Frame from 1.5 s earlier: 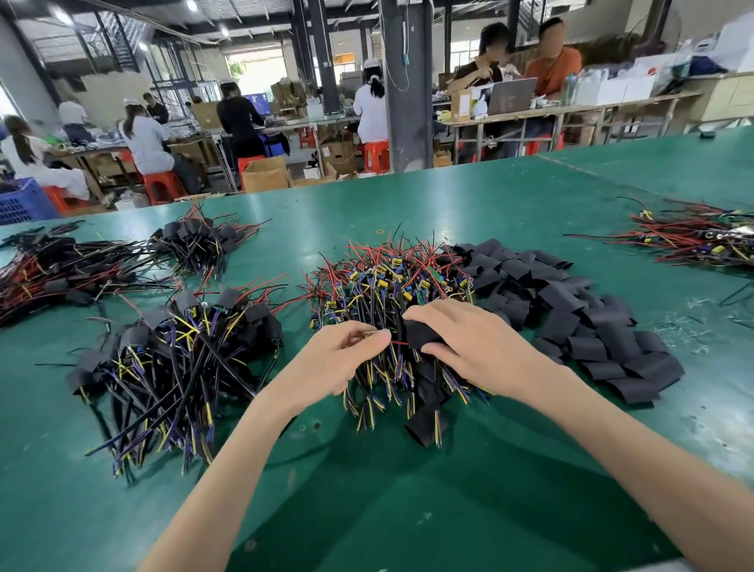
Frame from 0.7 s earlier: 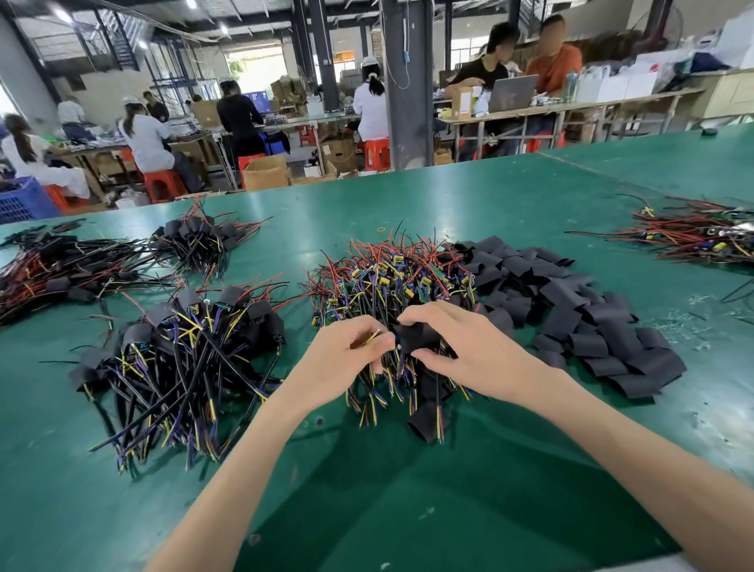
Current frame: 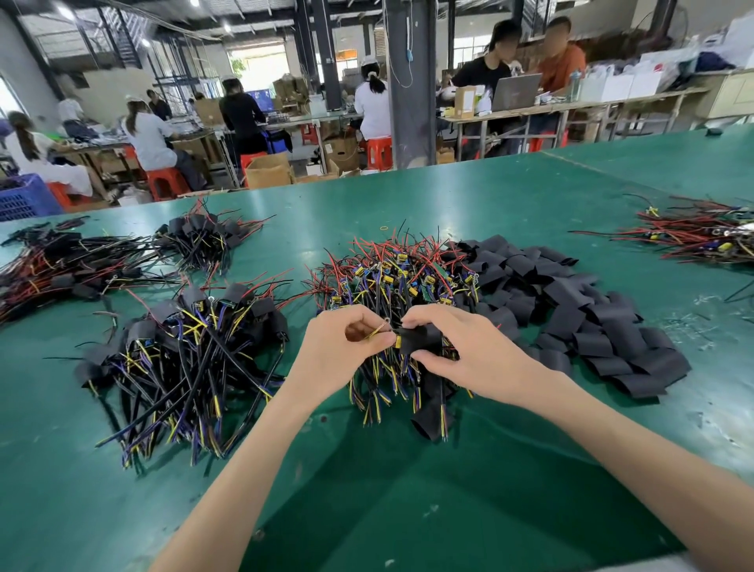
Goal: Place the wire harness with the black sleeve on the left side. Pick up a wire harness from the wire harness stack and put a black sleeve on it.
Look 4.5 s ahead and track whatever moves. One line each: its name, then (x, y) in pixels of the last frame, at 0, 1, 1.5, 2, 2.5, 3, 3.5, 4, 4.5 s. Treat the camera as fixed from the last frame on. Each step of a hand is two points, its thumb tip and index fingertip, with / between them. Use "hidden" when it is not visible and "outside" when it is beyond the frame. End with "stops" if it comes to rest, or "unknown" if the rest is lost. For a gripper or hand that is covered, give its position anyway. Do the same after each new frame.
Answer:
wire harness with small circuit board: (392, 339) (399, 334) (394, 332) (184, 280) (171, 318) (186, 326) stops
black sleeve: (421, 339) (422, 335) (417, 334) (198, 272) (184, 288) (167, 308) stops
wire harness with small circuit board: hidden hidden hidden hidden (440, 312) (448, 300) (351, 338) (332, 333) (346, 336)
left hand: (394, 339)/(391, 334) (396, 338)/(395, 331) (390, 336)/(391, 329) (188, 289)/(179, 276) (203, 307)/(206, 293) (333, 288)/(348, 283) (354, 314)/(367, 301) (355, 311)/(370, 311) (374, 326)/(388, 321)
right hand: (415, 353)/(401, 319) (413, 346)/(405, 308) (410, 348)/(402, 310) (470, 293)/(467, 267) (449, 307)/(432, 296) (448, 278)/(440, 262) (416, 333)/(399, 309) (512, 319)/(479, 307) (496, 321)/(484, 307)

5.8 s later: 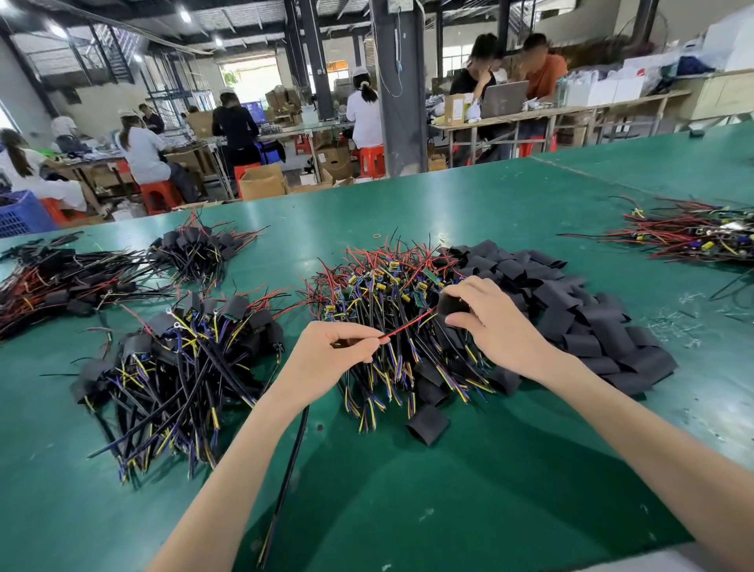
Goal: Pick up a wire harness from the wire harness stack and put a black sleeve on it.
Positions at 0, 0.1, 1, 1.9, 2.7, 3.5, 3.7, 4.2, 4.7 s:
wire harness with small circuit board: (348, 346) (347, 346) (375, 357) (391, 325) (391, 336) (387, 343) stops
black sleeve: (452, 305) (451, 306) (415, 325) (424, 325) (418, 338) (409, 345) (409, 344) (411, 342) (407, 348)
left hand: (378, 337)/(391, 334) (377, 338)/(391, 335) (385, 332)/(393, 320) (381, 336)/(385, 320) (390, 344)/(388, 331) (394, 356)/(385, 343) (394, 352)/(384, 345) (393, 350)/(387, 337) (392, 353)/(383, 333)
right hand: (447, 313)/(441, 292) (446, 314)/(438, 293) (415, 336)/(403, 309) (425, 332)/(414, 304) (411, 351)/(403, 322) (411, 352)/(395, 323) (410, 349)/(394, 322) (413, 348)/(398, 324) (411, 352)/(394, 330)

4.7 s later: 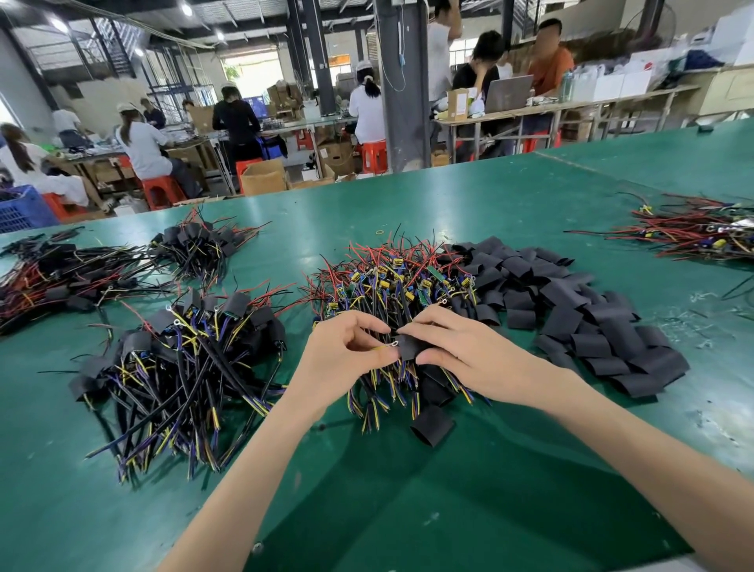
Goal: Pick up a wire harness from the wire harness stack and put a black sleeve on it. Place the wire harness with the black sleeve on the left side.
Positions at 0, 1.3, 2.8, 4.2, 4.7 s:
wire harness with small circuit board: (392, 343) (221, 328) (212, 322) stops
black sleeve: (411, 347) hidden (216, 297) stops
wire harness with small circuit board: hidden hidden (447, 246) (315, 311) (317, 316)
black sleeve: hidden hidden (493, 292) (450, 320) (458, 316)
left hand: (395, 353)/(387, 332) (266, 317)/(259, 311) (438, 232)/(438, 221) (330, 303)/(339, 309) (332, 306)/(342, 314)
right hand: (415, 351)/(398, 328) (489, 313)/(473, 300) (484, 295)/(482, 284) (431, 334)/(427, 306) (433, 328)/(432, 293)

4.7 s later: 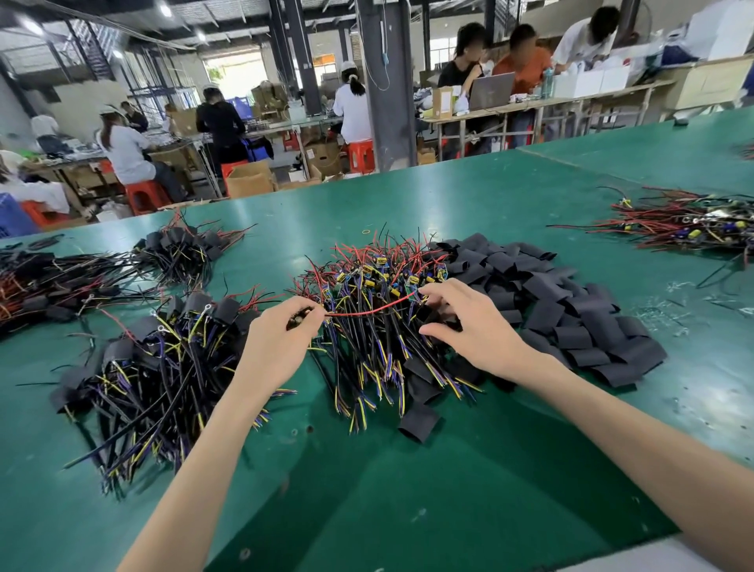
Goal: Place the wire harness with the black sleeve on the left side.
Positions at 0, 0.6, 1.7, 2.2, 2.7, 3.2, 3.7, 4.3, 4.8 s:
wire harness with small circuit board: (302, 317) (306, 318) (370, 347) (362, 342) (353, 336) (351, 337) (382, 351) (354, 364) (363, 335)
black sleeve: (443, 313) (462, 279) (421, 346) (430, 339) (438, 314) (438, 316) (423, 333) (443, 318) (448, 306)
left hand: (316, 307)/(327, 315) (329, 311)/(331, 316) (375, 355)/(388, 350) (375, 337)/(380, 343) (370, 326)/(374, 334) (364, 325)/(369, 333) (395, 344)/(396, 344) (378, 375)/(369, 360) (374, 351)/(367, 331)
right hand: (419, 325)/(417, 291) (431, 297)/(437, 261) (405, 377)/(389, 332) (412, 366)/(397, 318) (420, 332)/(419, 289) (423, 334)/(415, 291) (410, 347)/(397, 317) (423, 325)/(419, 303) (432, 317)/(423, 291)

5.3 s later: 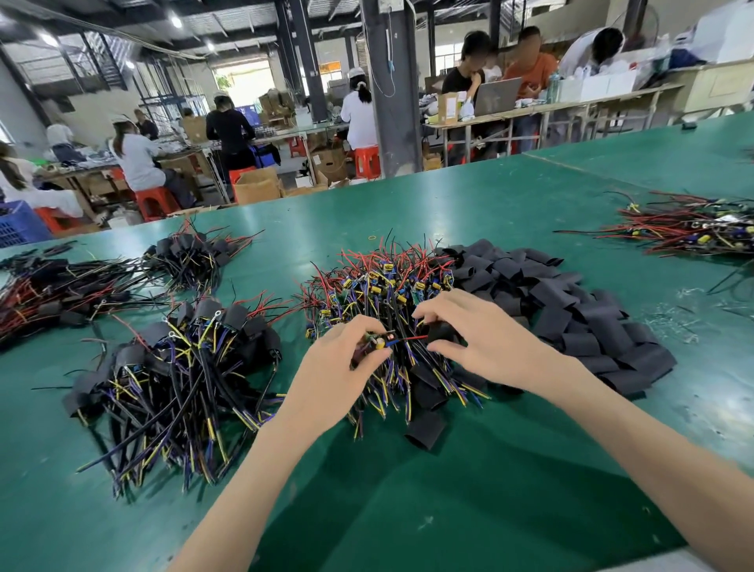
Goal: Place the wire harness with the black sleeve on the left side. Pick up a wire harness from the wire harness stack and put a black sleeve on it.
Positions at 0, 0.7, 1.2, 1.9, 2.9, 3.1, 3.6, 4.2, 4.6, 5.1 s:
wire harness with small circuit board: (379, 342) (391, 344) (387, 348) (385, 351) (340, 314) (238, 281) (172, 331) (176, 336) stops
black sleeve: (442, 333) (417, 344) (409, 351) (409, 355) (364, 309) (257, 265) (182, 313) stops
left hand: (388, 349)/(385, 332) (391, 344)/(394, 338) (395, 355)/(383, 347) (388, 357)/(390, 348) (346, 315)/(347, 298) (246, 279)/(239, 256) (168, 339)/(184, 304) (336, 319)/(335, 299) (355, 300)/(333, 293) (380, 299)/(354, 295)
right hand: (429, 344)/(415, 313) (409, 355)/(400, 326) (405, 366)/(393, 339) (401, 366)/(391, 337) (425, 309)/(420, 285) (489, 304)/(488, 275) (493, 324)/(496, 310) (459, 297)/(461, 284) (439, 309)/(447, 282) (437, 312)/(444, 286)

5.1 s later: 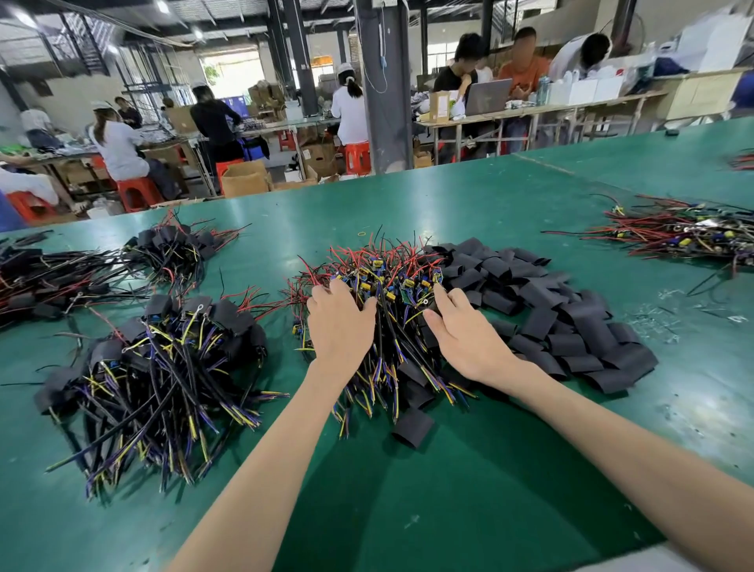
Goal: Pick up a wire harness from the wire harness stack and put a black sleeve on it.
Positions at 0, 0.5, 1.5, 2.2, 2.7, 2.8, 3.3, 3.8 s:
wire harness with small circuit board: hidden (352, 298) (333, 317) (313, 321) (319, 333) (320, 333) (327, 337) (360, 336)
black sleeve: hidden hidden (438, 308) (440, 309) (434, 305) (436, 304) (436, 302) (405, 326)
left hand: (369, 295)/(342, 291) (358, 292)/(355, 306) (348, 318)/(337, 315) (328, 317)/(334, 314) (338, 325)/(342, 323) (338, 324)/(342, 321) (342, 329)/(347, 325) (359, 346)/(367, 306)
right hand: (426, 309)/(433, 284) (426, 312)/(433, 284) (427, 312)/(431, 282) (427, 322)/(426, 295) (421, 320)/(422, 290) (420, 319)/(423, 288) (422, 318)/(424, 290) (397, 340)/(392, 305)

